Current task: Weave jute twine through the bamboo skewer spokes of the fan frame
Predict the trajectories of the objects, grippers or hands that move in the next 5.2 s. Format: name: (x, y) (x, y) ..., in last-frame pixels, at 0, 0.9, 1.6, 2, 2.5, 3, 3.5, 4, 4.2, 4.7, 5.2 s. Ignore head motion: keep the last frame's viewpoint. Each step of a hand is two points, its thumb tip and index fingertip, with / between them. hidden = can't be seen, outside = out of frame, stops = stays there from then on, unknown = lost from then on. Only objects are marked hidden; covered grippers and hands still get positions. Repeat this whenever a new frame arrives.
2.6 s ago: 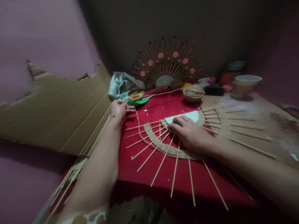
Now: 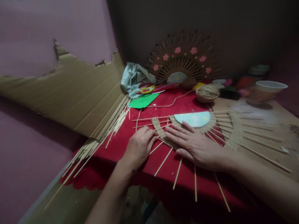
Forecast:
strand of jute twine: (137, 121) (134, 122) (137, 133) (137, 132) (141, 127) (159, 116) (154, 108) (158, 111) (159, 115) (157, 116) (154, 116)
left hand: (156, 137)/(157, 139) (150, 137)/(149, 139) (134, 151)/(134, 157) (133, 150)/(137, 154) (135, 131)/(137, 134) (149, 115)/(150, 117) (155, 93)/(150, 95) (147, 102)/(154, 101) (152, 115)/(161, 117) (156, 124)/(158, 126) (152, 120)/(153, 121)
right hand: (175, 152)/(163, 135) (159, 139)/(159, 141) (159, 138)/(155, 137) (155, 138)/(156, 140) (155, 137)/(156, 141) (155, 137)/(152, 142) (156, 137)/(154, 143) (158, 137)/(153, 141) (158, 136)/(153, 140) (158, 133)/(154, 138) (158, 132)/(154, 132)

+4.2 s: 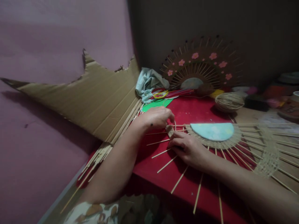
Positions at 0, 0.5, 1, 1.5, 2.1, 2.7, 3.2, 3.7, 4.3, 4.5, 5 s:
strand of jute twine: (175, 123) (172, 124) (169, 123) (160, 131) (156, 134) (154, 124) (154, 125) (154, 126) (165, 120) (163, 121) (168, 119)
left hand: (167, 123)/(177, 125) (170, 132)/(173, 134) (166, 128)/(167, 128) (156, 128)/(156, 130) (149, 134)/(148, 135) (145, 136)/(143, 137) (145, 136)/(143, 137) (145, 131)/(145, 134) (162, 114)/(163, 115) (164, 114)/(166, 116) (167, 112)/(173, 113)
right hand: (174, 146)/(169, 150) (175, 144)/(170, 148) (174, 142)/(170, 141) (173, 142)/(166, 140) (169, 140)/(167, 142) (164, 137)/(164, 138) (162, 132)/(162, 133) (166, 132)/(163, 132) (168, 134)/(162, 132) (169, 135)/(164, 135) (168, 131)/(162, 132)

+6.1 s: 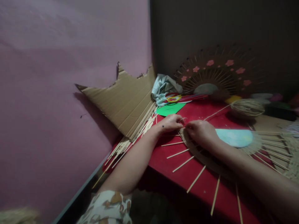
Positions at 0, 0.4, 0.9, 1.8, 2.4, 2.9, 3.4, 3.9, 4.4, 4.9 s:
bamboo skewer fan frame: (229, 149) (230, 145) (229, 147) (229, 147) (229, 147) (228, 148) (228, 148) (229, 148) (235, 148) (235, 150)
strand of jute twine: (185, 125) (178, 129) (168, 127) (159, 115) (176, 130) (177, 123) (175, 124) (172, 125) (173, 123) (185, 116)
round ball of jute twine: (221, 95) (221, 95) (188, 97) (217, 101) stops
left hand: (183, 127)/(183, 127) (172, 130)/(173, 129) (161, 128)/(162, 129) (155, 128)/(159, 126) (174, 120)/(175, 116) (178, 118)/(177, 113) (177, 121)/(177, 116) (169, 123)/(168, 123) (165, 126)/(163, 128) (189, 127)/(187, 131)
right hand: (187, 128)/(185, 128) (187, 128)/(184, 128) (173, 118)/(172, 115) (175, 108)/(171, 97) (183, 127)/(180, 126) (181, 133)/(179, 132) (180, 132)/(175, 130) (180, 128)/(176, 127) (185, 124)/(182, 124) (184, 127)/(182, 128)

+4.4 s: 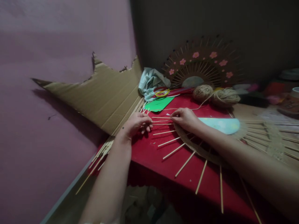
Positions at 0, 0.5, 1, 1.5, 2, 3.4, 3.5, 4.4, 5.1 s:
strand of jute twine: (161, 118) (172, 109) (180, 110) (173, 110) (193, 103) (208, 115) (206, 114) (189, 120) (163, 131)
left hand: (152, 121)/(151, 124) (175, 120)/(173, 125) (176, 114)/(178, 115) (170, 125)/(170, 124) (174, 123)/(172, 125) (174, 137)/(174, 139) (171, 138)/(172, 140) (162, 143)/(165, 142) (154, 144)/(158, 148)
right hand: (173, 118)/(170, 118) (172, 120)/(171, 122) (172, 118)/(173, 123) (174, 110)/(171, 118) (185, 98)/(180, 111) (192, 118)/(186, 126) (188, 119)/(182, 128) (167, 133)/(163, 138) (166, 134)/(167, 135)

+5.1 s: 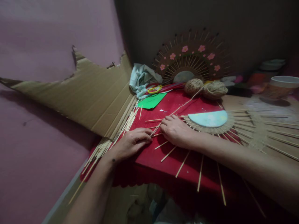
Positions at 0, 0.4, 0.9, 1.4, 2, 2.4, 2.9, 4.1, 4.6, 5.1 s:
bamboo skewer fan frame: (209, 130) (210, 130) (209, 129) (210, 129) (210, 129) (212, 129) (215, 129) (215, 130) (213, 132) (212, 133)
strand of jute twine: (158, 128) (157, 129) (162, 125) (202, 116) (212, 115) (215, 117) (217, 117) (216, 124) (201, 128) (190, 130)
left hand: (150, 142)/(154, 145) (149, 142)/(154, 144) (162, 140)/(163, 139) (158, 122)/(161, 118) (165, 122)/(165, 124) (167, 121)/(165, 123) (177, 132)/(178, 130) (184, 135)/(182, 133) (182, 138)/(182, 135) (180, 137)/(182, 135)
right hand: (161, 130)/(162, 131) (165, 130)/(163, 131) (170, 124)/(166, 121) (194, 143)/(192, 146) (205, 146)/(217, 152) (205, 140)/(203, 145) (207, 141)/(204, 147) (196, 150)/(190, 153) (182, 156)/(180, 160) (173, 159)/(170, 162)

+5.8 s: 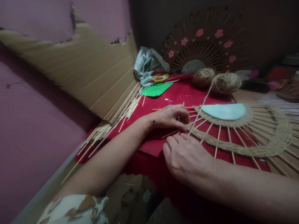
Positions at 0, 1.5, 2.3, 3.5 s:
strand of jute twine: (193, 124) (230, 111) (231, 109) (228, 111)
left hand: (187, 131)/(189, 125) (189, 126)/(190, 124) (174, 103)/(171, 104) (187, 110)/(180, 107)
right hand: (169, 151)/(170, 154) (210, 136)/(198, 135) (208, 139)/(193, 133) (213, 140)/(210, 145)

